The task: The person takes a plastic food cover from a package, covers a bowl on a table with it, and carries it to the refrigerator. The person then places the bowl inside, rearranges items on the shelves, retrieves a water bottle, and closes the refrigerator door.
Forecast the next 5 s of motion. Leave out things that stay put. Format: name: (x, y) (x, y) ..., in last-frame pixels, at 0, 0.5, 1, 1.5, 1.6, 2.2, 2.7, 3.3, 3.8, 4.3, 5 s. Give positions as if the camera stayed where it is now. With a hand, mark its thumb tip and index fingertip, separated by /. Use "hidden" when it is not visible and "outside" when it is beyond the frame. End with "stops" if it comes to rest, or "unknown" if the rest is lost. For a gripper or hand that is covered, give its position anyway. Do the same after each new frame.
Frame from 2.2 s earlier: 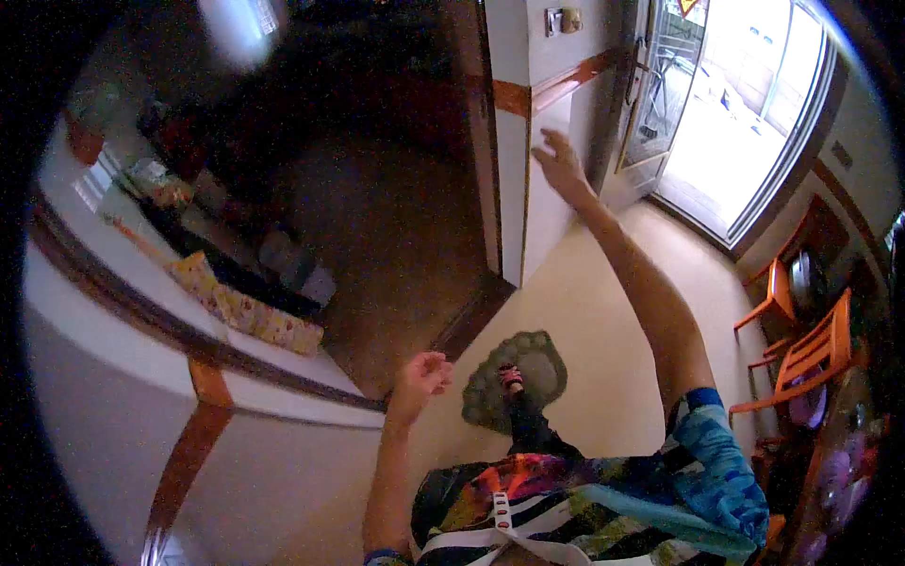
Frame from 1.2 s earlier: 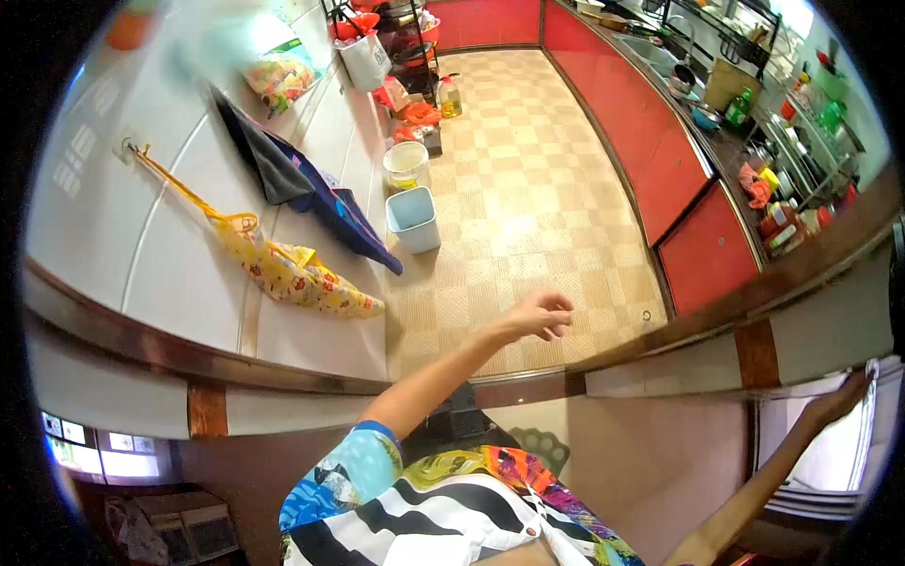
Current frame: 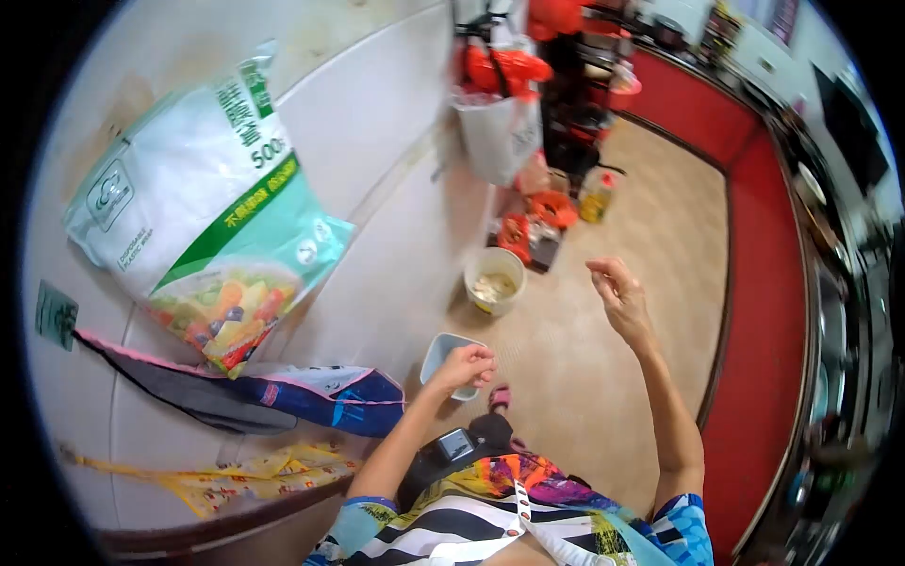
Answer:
clear plastic food cover: hidden hidden hidden hidden hidden hidden hidden hidden hidden (150, 43) (144, 228)
green and white plastic wrap package: (209, 219) (209, 219) (196, 214) (195, 208) (194, 209) (195, 204) (190, 211) (186, 218) (188, 200) (185, 193) (185, 193)
left hand: (492, 360)/(492, 356) (380, 213)/(375, 202) (245, 228)/(233, 221) (241, 240)/(229, 232) (242, 241)/(229, 232) (239, 240)/(226, 231) (241, 237)/(229, 230) (282, 252)/(269, 247) (274, 383)/(262, 375) (246, 425)/(237, 415) (126, 240)/(140, 220)
right hand: (597, 276)/(592, 270) (344, 46)/(325, 39) (182, 49)/(176, 48) (179, 56)/(181, 49) (180, 55)/(180, 50) (172, 71)/(165, 87) (178, 72)/(164, 88) (191, 75)/(165, 98) (158, 73)/(156, 73) (163, 17)/(167, 18) (161, 205)/(165, 203)

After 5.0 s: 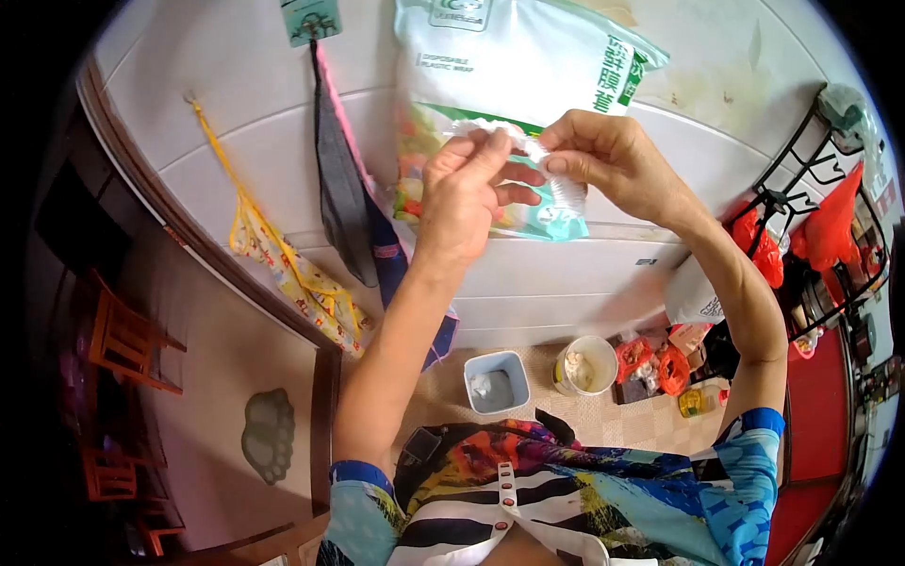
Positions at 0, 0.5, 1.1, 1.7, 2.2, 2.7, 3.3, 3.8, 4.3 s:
clear plastic food cover: (520, 143) (582, 142) (280, 297) (159, 359) (129, 320) (127, 270) (124, 243) (118, 224) (107, 228)
left hand: (501, 130)/(519, 129) (541, 125)/(545, 120) (286, 299)/(273, 270) (164, 363)/(162, 359) (129, 324)/(129, 323) (124, 273)/(124, 272) (119, 246)/(121, 244) (114, 231)/(116, 231) (103, 232)/(105, 233)
right hand: (553, 155)/(550, 152) (622, 165)/(619, 162) (302, 296)/(296, 282) (168, 364)/(165, 360) (130, 313)/(131, 312) (128, 265)/(130, 265) (126, 239)/(126, 239) (120, 211)/(120, 212) (111, 220)/(111, 220)

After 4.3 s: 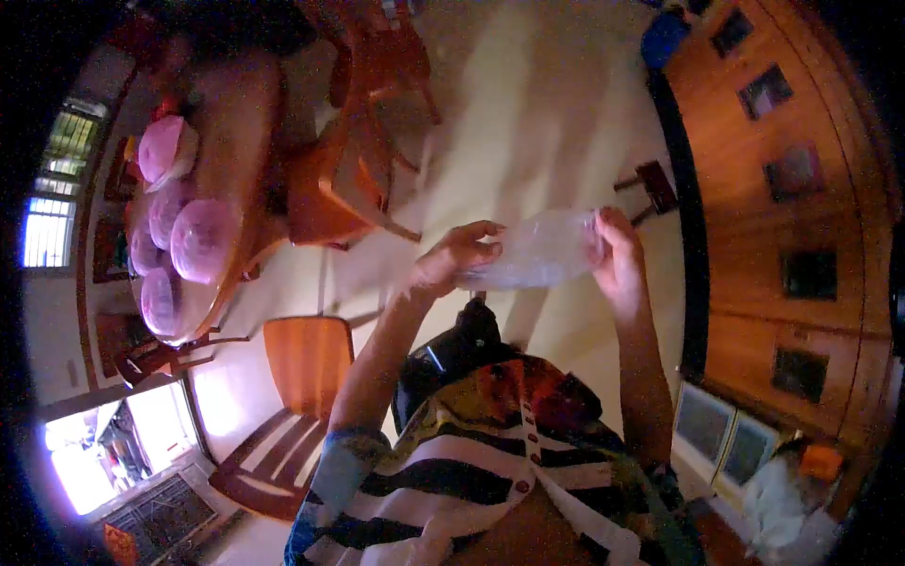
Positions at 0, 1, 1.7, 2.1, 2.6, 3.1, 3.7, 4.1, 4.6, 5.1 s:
clear plastic food cover: (537, 250) outside outside outside outside outside outside outside outside outside
pink mesh dome food cover: hidden (235, 79) (235, 79) (235, 79) (235, 79) (235, 79) (235, 79) (335, 21) (225, 19) (238, 13)
left hand: (496, 250)/(506, 245) outside outside outside outside outside outside outside outside outside
right hand: (603, 217)/(601, 213) outside outside outside outside outside outside outside outside outside

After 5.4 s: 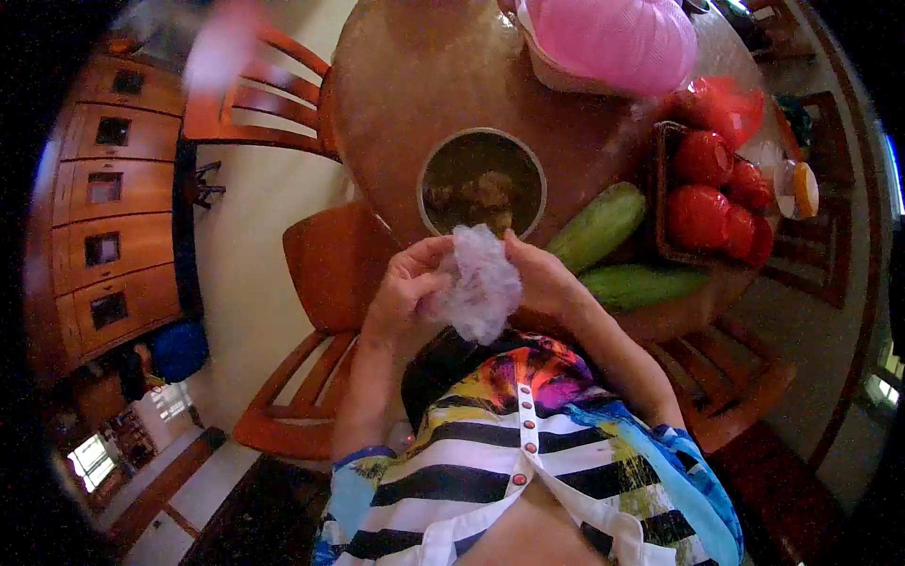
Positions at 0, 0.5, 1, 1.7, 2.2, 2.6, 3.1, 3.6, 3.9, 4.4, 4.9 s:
clear plastic food cover: (475, 283) (499, 282) (489, 210) (494, 201) (508, 216) (508, 210) (511, 200) (512, 191) (509, 189) (509, 194) (501, 185)
round bowl of soup: (482, 185) (482, 185) (482, 185) (482, 185) (482, 185) (482, 185) (482, 185) (482, 185) (520, 188) (522, 192) (527, 184)
left hand: (441, 279)/(456, 245) (432, 283)/(437, 273) (425, 200)/(431, 177) (429, 194)/(435, 192) (444, 233)/(460, 228) (453, 224)/(463, 219) (471, 264)/(481, 235) (463, 243)/(463, 219) (455, 200)/(454, 175) (455, 208)/(460, 183) (441, 201)/(449, 175)
right hand: (506, 230)/(468, 253) (588, 262)/(577, 249) (565, 203)/(553, 175) (560, 189)/(550, 184) (575, 222)/(567, 222) (574, 229)/(550, 231) (551, 251)/(559, 237) (566, 250)/(573, 228) (558, 222)/(562, 213) (555, 222)/(557, 215) (558, 212)/(562, 206)

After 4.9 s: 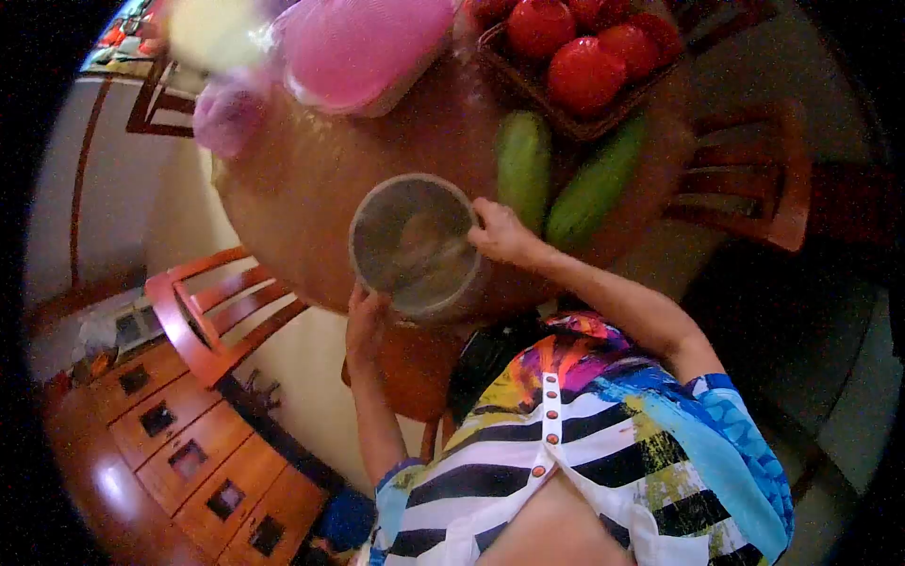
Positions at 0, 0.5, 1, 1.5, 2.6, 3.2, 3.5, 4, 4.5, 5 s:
clear plastic food cover: (416, 246) (444, 218) (598, 228) (697, 270) (728, 187) (789, 184) (826, 206) (845, 202) (821, 160) (799, 167)
round bowl of soup: (416, 246) (464, 215) (658, 248) (751, 305) (784, 183) (852, 194) (885, 223) hidden (870, 169) (847, 178)
dark red refrigerator door: hidden hidden hidden hidden (844, 431) (844, 431) (844, 431) (844, 431) (844, 431) (847, 404)
left hand: (384, 297)/(378, 269) (392, 271)/(385, 236) (537, 245)/(540, 203) (659, 256)/(672, 223) (694, 145)/(705, 129) (773, 142)/(771, 124) (815, 155)/(814, 145) (835, 145)/(834, 147) (812, 110)/(807, 107) (787, 112)/(785, 109)
right hand: (474, 226)/(476, 215) (517, 210)/(521, 199) (654, 263)/(653, 251) (716, 331)/(717, 328) (751, 258)/(749, 253) (801, 256)/(801, 251) (832, 287)/(828, 281) (853, 271)/(845, 268) (832, 246)/(826, 247) (886, 269)/(886, 269)

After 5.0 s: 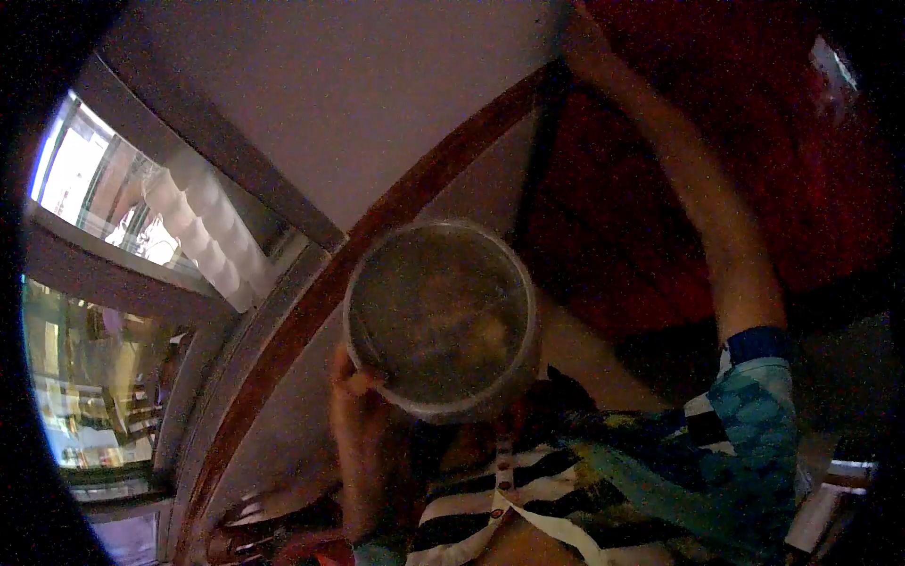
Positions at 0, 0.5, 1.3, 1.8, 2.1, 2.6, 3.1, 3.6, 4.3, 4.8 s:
clear plastic food cover: (440, 317) (404, 293) (483, 289) (510, 272) (538, 190) (605, 68) (636, 92) (634, 87) (617, 72) (617, 70)
round bowl of soup: (441, 321) (404, 299) (481, 294) (506, 277) (533, 199) (599, 77) (632, 99) (631, 93) (615, 77) (615, 74)
dark red refrigerator door: (735, 120) (723, 109) (806, 411) stops
silver-topped drink can: hidden hidden hidden hidden hidden hidden (736, 4) (736, 4) outside outside
left hand: (376, 380)/(365, 330) (337, 343)/(336, 293) (399, 311)/(419, 253) (427, 272)/(463, 217) (440, 179)/(489, 135) (538, 46)/(564, 32) (584, 73)/(597, 64) (583, 67)/(592, 59) (568, 57)/(578, 48) (564, 55)/(577, 48)
right hand: (546, 32)/(543, 27) (501, 92)/(503, 84) (565, 363)/(570, 347) (568, 342)/(581, 334) (618, 271)/(629, 260) (673, 126)/(675, 125) (686, 134)/(684, 129) (692, 125)/(690, 122) outside outside

